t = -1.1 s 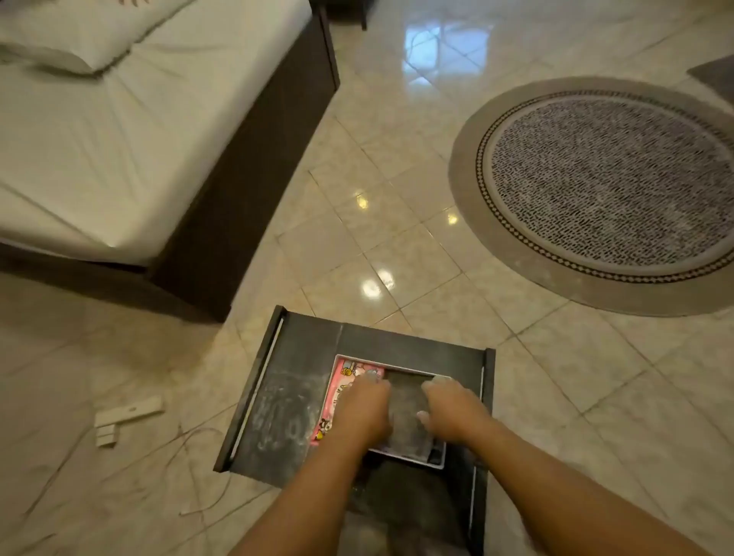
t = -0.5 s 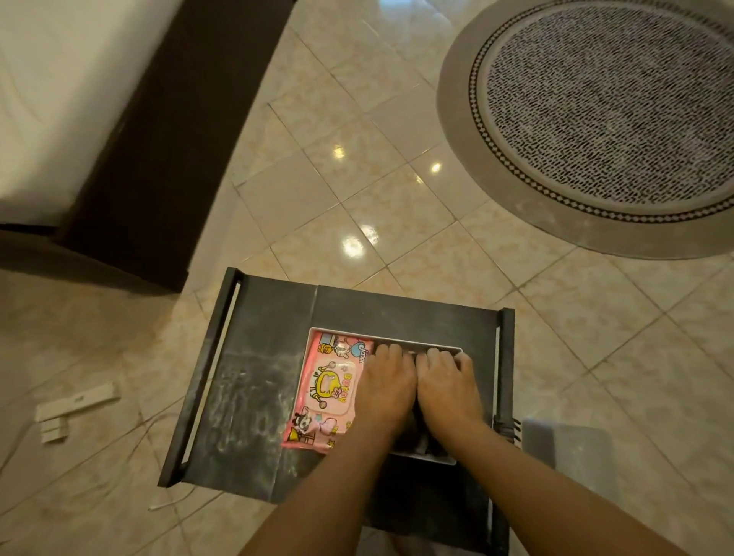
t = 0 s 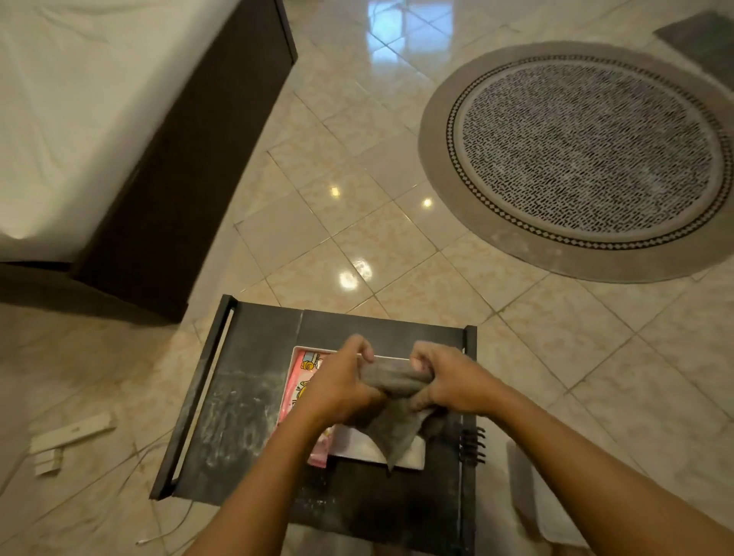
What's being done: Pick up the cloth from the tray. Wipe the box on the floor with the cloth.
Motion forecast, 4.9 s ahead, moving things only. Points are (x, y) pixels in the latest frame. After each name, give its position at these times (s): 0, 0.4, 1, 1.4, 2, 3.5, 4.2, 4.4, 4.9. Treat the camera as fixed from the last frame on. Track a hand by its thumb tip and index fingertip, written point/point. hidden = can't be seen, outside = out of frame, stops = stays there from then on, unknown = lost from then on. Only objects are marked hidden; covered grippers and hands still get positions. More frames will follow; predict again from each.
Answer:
grey folded cloth: (396, 407) (508, 363) (590, 443) (605, 554) (564, 533) (552, 528) (553, 524) (548, 508) (542, 499)
grey lidded plastic box: (555, 504) (555, 504) (555, 504) (555, 504) (555, 504) (538, 484) (537, 484) (544, 493) (551, 476)
left hand: (387, 390)/(376, 361) (501, 347)/(491, 340) (578, 463)/(562, 431) (577, 533)/(579, 509) (574, 508)/(580, 501) (589, 538)/(579, 497) (599, 539)/(580, 490) (578, 520)/(559, 465) (575, 515)/(577, 483)
right hand: (411, 406)/(412, 375) (523, 349)/(514, 342) (610, 432)/(603, 419) outside (595, 504)/(590, 474) (590, 515)/(582, 469) (592, 518)/(582, 471) (590, 518)/(586, 471) (604, 518)/(638, 509)

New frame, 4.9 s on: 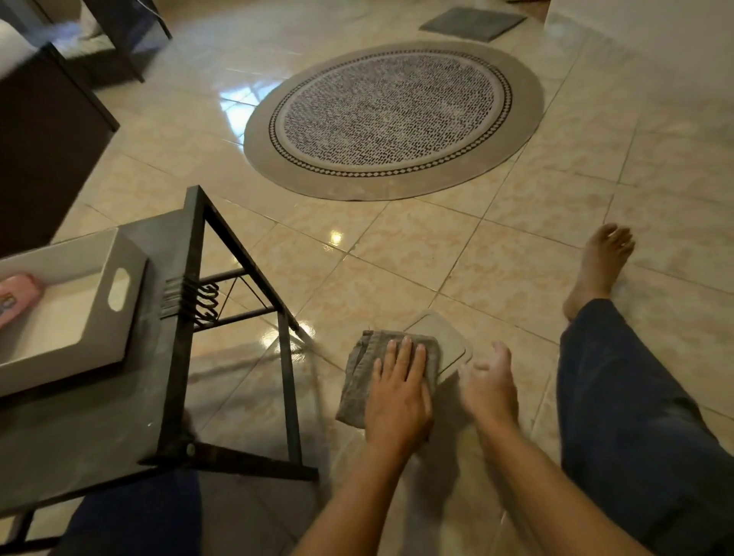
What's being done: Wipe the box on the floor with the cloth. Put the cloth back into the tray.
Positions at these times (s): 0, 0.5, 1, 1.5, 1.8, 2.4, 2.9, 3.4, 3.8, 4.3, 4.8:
grey folded cloth: (387, 379) (388, 380) (407, 383) (406, 393) (404, 390) (393, 402) (379, 387) (373, 384) (376, 371) (383, 357) (344, 338)
grey lidded plastic box: (420, 367) (419, 370) (400, 391) (395, 393) (395, 389) (391, 384) (393, 380) (386, 383) (379, 365) (388, 360) (379, 355)
left hand: (429, 378)/(419, 339) (428, 385)/(427, 346) (439, 369)/(419, 330) (442, 375)/(430, 336) (435, 371)/(424, 334) (426, 372)/(404, 339) (407, 380)/(386, 339) (399, 367)/(371, 333) (406, 355)/(384, 321) (401, 343)/(360, 306) (347, 331)/(334, 317)
right hand: (465, 367)/(496, 338) (465, 366)/(435, 321) (463, 380)/(433, 335) (457, 379)/(430, 337) (453, 378)/(430, 337) (452, 384)/(434, 338) (425, 338)/(408, 327) (421, 391)/(395, 361) (413, 381)/(405, 346) (413, 376)/(410, 340) (412, 317)/(426, 292)

